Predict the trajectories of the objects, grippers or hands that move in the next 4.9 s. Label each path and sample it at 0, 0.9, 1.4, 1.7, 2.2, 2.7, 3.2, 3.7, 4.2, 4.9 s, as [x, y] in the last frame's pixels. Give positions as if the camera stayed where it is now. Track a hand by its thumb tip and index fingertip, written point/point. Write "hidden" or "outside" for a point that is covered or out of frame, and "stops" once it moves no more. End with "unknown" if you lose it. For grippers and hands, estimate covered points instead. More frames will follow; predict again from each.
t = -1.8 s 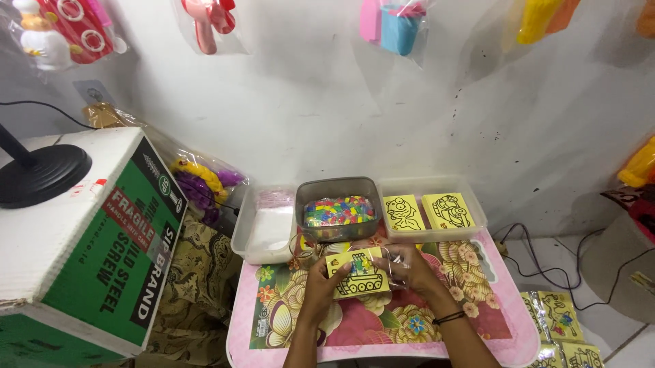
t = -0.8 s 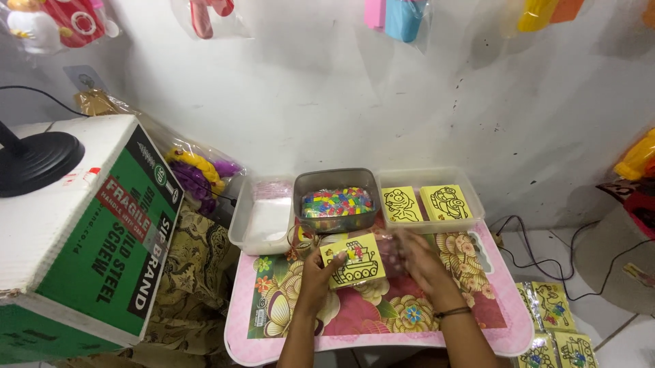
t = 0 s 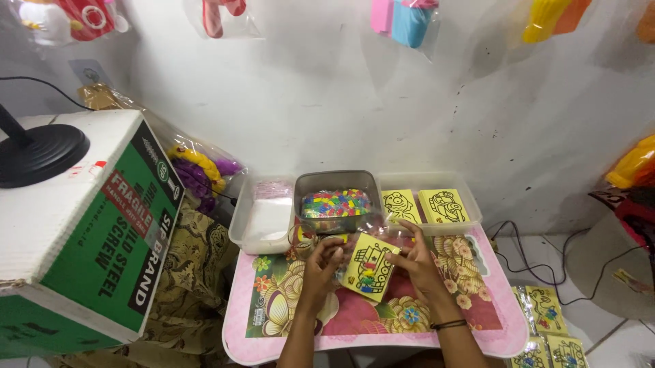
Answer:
bagged yellow ship picture card: [369, 267] [371, 280] [368, 280] [368, 279] [372, 281] [371, 283] [371, 279] [369, 279] [366, 276] [373, 271]
left hand: [341, 249]/[343, 241] [349, 255]/[341, 234] [348, 253]/[348, 243] [347, 253]/[350, 245] [350, 252]/[351, 254] stops
right hand: [385, 257]/[398, 221] [381, 261]/[381, 236] [383, 257]/[379, 247] [382, 256]/[379, 251] [384, 256]/[384, 257] [384, 257]/[385, 261] [387, 252]/[383, 251] [390, 251]/[385, 253] [380, 263]/[384, 236] [382, 254]/[389, 228]

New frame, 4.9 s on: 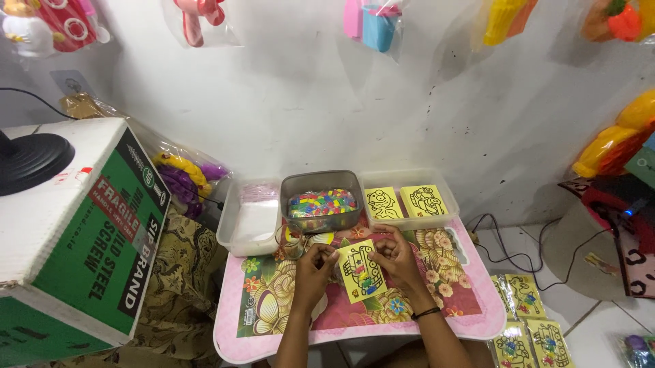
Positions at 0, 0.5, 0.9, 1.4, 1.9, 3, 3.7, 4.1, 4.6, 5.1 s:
bagged yellow ship picture card: [361, 271] [391, 268] [528, 281] [566, 323] [555, 303] [523, 279] [516, 280] [536, 286] [536, 286] [534, 280]
left hand: [337, 254]/[336, 255] [329, 250]/[331, 252] [334, 251]/[336, 251] [336, 253]/[336, 255] [327, 259]/[327, 257] [302, 266]/[298, 265] [309, 266]/[305, 266] [308, 265]/[305, 264] [316, 268]/[313, 265] [318, 269]/[318, 267]
right hand: [369, 254]/[375, 228] [398, 253]/[403, 228] [545, 270]/[554, 251] [583, 314]/[591, 303] [568, 294]/[576, 284] [515, 279]/[517, 265] [511, 280]/[513, 266] [490, 284]/[484, 273] [486, 292]/[482, 276] [517, 287]/[510, 268]

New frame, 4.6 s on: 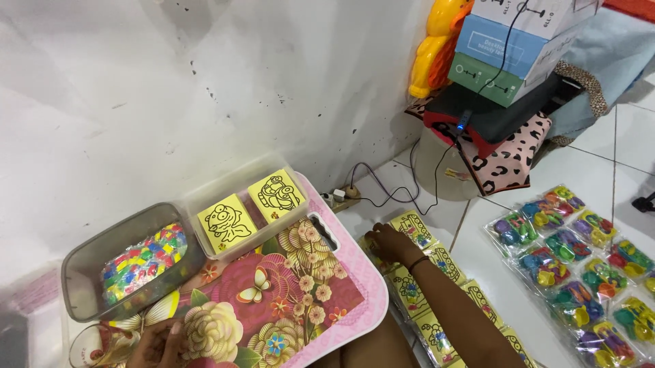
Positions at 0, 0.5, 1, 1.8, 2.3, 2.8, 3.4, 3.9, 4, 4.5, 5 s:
bagged yellow ship picture card: [412, 230] [408, 222] [401, 226] [398, 267] stops
clear plastic bag: hidden hidden hidden hidden hidden hidden [46, 318] [3, 326] outside [20, 356] [193, 362]
left hand: [177, 327]/[177, 323] [175, 331]/[177, 326] [177, 331]/[179, 324] [153, 338]/[161, 338] outside/[128, 364] outside/[1, 326] [40, 344]/[45, 344] outside outside outside [176, 365]/[178, 362]
right hand: [373, 253]/[366, 237] [398, 234]/[387, 219] [401, 229]/[394, 214] [185, 315]/[193, 310] [207, 306]/[222, 304] [203, 304]/[216, 301] [206, 306]/[219, 304] [204, 308]/[217, 306] [205, 307]/[219, 305] [218, 289]/[227, 299] [198, 314]/[205, 270]

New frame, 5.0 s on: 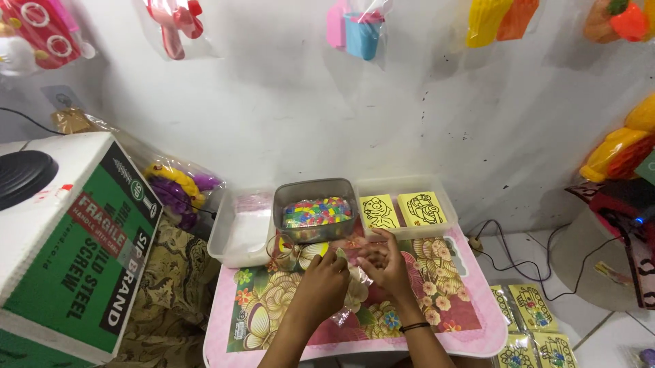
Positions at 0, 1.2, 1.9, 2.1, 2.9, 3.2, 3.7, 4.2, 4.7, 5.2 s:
clear plastic bag: [348, 288] [349, 279] [345, 270] [346, 273] [347, 272] [346, 272] [347, 270] [347, 275] [348, 275] [349, 282]
yellow car picture card: [422, 209] [422, 209] [422, 209] [422, 209] [422, 209] [413, 204] [408, 204] [404, 178] [406, 228] [403, 237]
left hand: [338, 284]/[339, 282] [344, 275]/[341, 274] [339, 270]/[336, 271] [337, 270]/[335, 268] [336, 269]/[333, 266] [334, 268]/[331, 267] [333, 267]/[331, 264] [334, 267]/[332, 265] [337, 267]/[335, 265] [341, 270]/[338, 271]
right hand: [360, 258]/[373, 230] [359, 266]/[366, 238] [381, 245]/[376, 246] [406, 234]/[403, 234] [415, 215]/[422, 205] [415, 214]/[424, 203] [416, 207]/[417, 201] [420, 180]/[416, 175] [422, 243]/[417, 226] [424, 242]/[432, 226]

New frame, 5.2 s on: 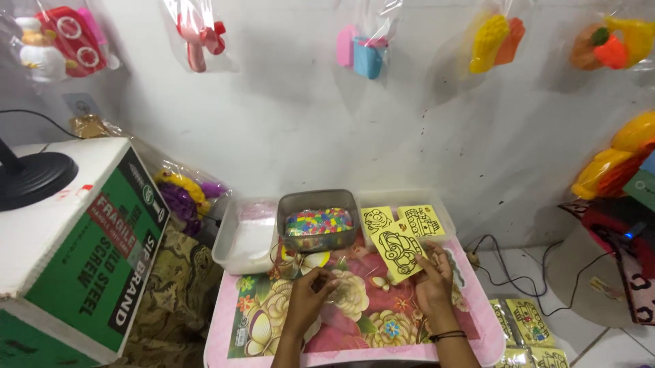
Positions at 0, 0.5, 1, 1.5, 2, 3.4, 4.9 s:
clear plastic bag: [344, 294] [350, 291] [351, 294] [351, 294] [354, 294] [354, 283] [360, 278]
yellow car picture card: [398, 251] [401, 259] [394, 264] [388, 277] [381, 285] [368, 278] [351, 277]
left hand: [337, 283]/[333, 283] [340, 290]/[339, 287] [343, 292]/[341, 287] [344, 292]/[342, 290] [348, 294]/[344, 292] [342, 287]/[340, 284] [342, 285]/[340, 276]
right hand: [419, 257]/[427, 242] [419, 253]/[427, 243] [408, 257]/[416, 242] [397, 263]/[405, 243] [388, 270]/[392, 246] [383, 279]/[393, 243] [384, 280]/[387, 248]

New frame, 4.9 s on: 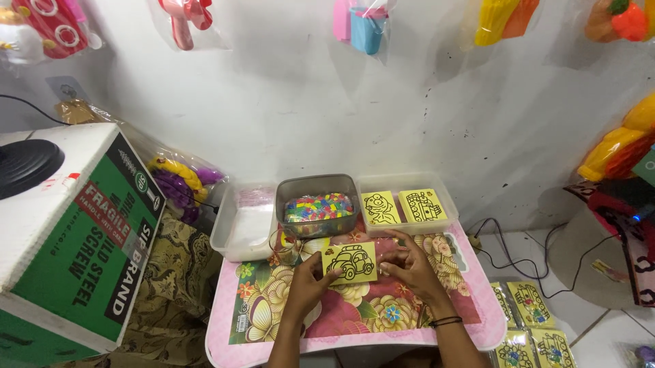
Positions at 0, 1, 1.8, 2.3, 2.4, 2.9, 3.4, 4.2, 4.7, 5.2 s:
clear plastic bag: [359, 263] [353, 259] [343, 254] [344, 255] [343, 254] [350, 255] [351, 262] [354, 269] [355, 279] [358, 280]
yellow car picture card: [349, 263] [340, 260] [335, 255] [336, 255] [334, 254] [337, 257] [339, 263] [344, 269] [345, 280] [350, 280]
small multicolored packet strip: hidden hidden hidden [327, 195] [341, 188] [403, 247] [377, 254] [352, 254] [346, 267] [346, 265]
left hand: [341, 270]/[339, 261] [334, 262]/[333, 252] [329, 258]/[329, 248] [330, 260]/[330, 251] [328, 258]/[329, 248] [331, 260]/[330, 250] [335, 266]/[334, 253] [339, 271]/[338, 258] [338, 267]/[339, 269] [339, 268]/[340, 273]
right hand: [383, 265]/[387, 233] [407, 245]/[407, 225] [341, 209]/[339, 207] [331, 203]/[335, 200] [342, 192]/[342, 189] [403, 253]/[400, 234] [377, 256]/[376, 233] [361, 260]/[365, 256] [358, 273]/[362, 269] [363, 267]/[361, 265]

